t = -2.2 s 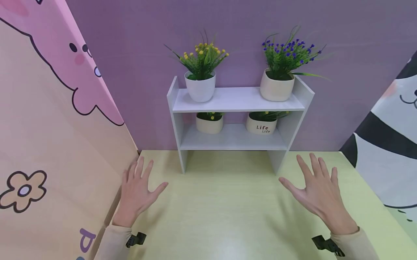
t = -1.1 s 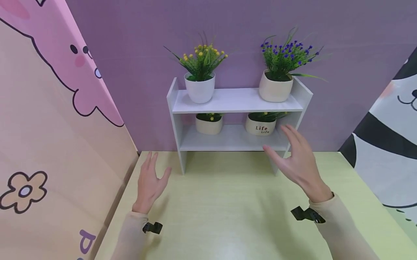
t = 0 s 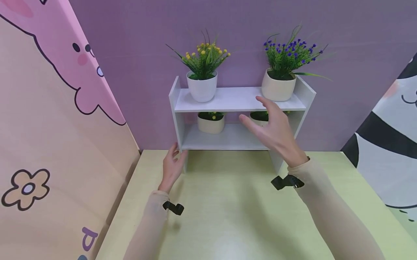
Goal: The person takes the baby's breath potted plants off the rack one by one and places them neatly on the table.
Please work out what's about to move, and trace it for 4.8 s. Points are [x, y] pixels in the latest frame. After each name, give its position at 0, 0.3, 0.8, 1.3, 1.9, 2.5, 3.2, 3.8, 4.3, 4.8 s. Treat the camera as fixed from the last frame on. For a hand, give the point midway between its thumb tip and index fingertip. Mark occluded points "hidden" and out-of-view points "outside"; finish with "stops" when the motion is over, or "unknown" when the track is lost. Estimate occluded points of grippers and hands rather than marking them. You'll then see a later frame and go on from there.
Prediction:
right hand: [255, 108] [249, 101] [239, 95] [227, 86] [219, 79] [216, 79] [215, 82] [216, 82] [218, 83] [220, 87]

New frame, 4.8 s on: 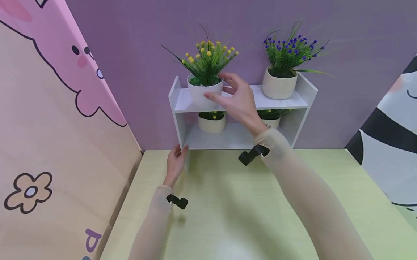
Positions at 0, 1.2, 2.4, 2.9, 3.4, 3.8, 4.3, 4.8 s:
yellow-flowered plant in round white pot: [205, 83] [203, 100] [202, 122] [201, 134] [201, 144] [201, 150] [200, 161] [200, 169]
right hand: [220, 86] [218, 103] [219, 125] [217, 135] [217, 144] [217, 150] [215, 160] [215, 169]

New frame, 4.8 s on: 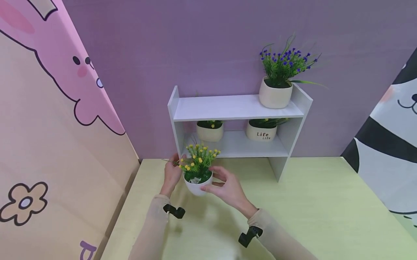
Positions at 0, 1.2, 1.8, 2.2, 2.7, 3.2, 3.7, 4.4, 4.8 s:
yellow-flowered plant in round white pot: [198, 177] [199, 189] [198, 194] stops
right hand: [213, 176] [213, 189] [212, 193] [213, 196] [213, 198] [214, 195] [218, 191] [224, 182] [227, 174]

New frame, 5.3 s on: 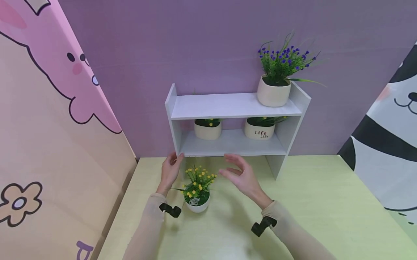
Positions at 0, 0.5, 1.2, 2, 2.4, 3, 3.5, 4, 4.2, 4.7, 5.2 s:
right hand: [230, 162] [234, 155] [242, 146] [249, 136] [254, 131] [261, 122] [266, 113] [278, 100] [280, 97] [283, 90] [282, 87]

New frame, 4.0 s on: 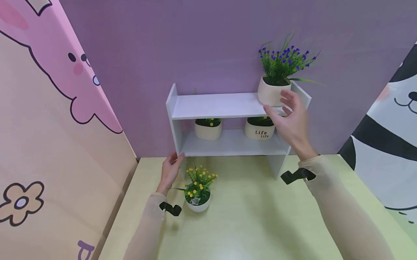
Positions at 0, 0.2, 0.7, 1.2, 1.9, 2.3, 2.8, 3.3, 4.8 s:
purple-flowered plant in cream pot: [276, 81] [276, 81] [276, 81] [274, 81] [275, 81] [274, 81] [273, 82] [272, 84] [268, 91]
right hand: [278, 100] [280, 97] [283, 90] [282, 87] [282, 89] [281, 90] [282, 91] [281, 94] [277, 102]

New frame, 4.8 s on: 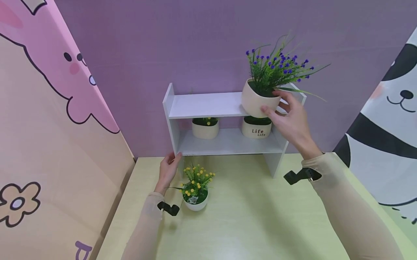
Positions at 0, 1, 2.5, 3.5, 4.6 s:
purple-flowered plant in cream pot: [263, 90] [259, 98] [254, 118] [247, 136] [242, 154]
right hand: [273, 100] [270, 109] [268, 130] [261, 147] [255, 163]

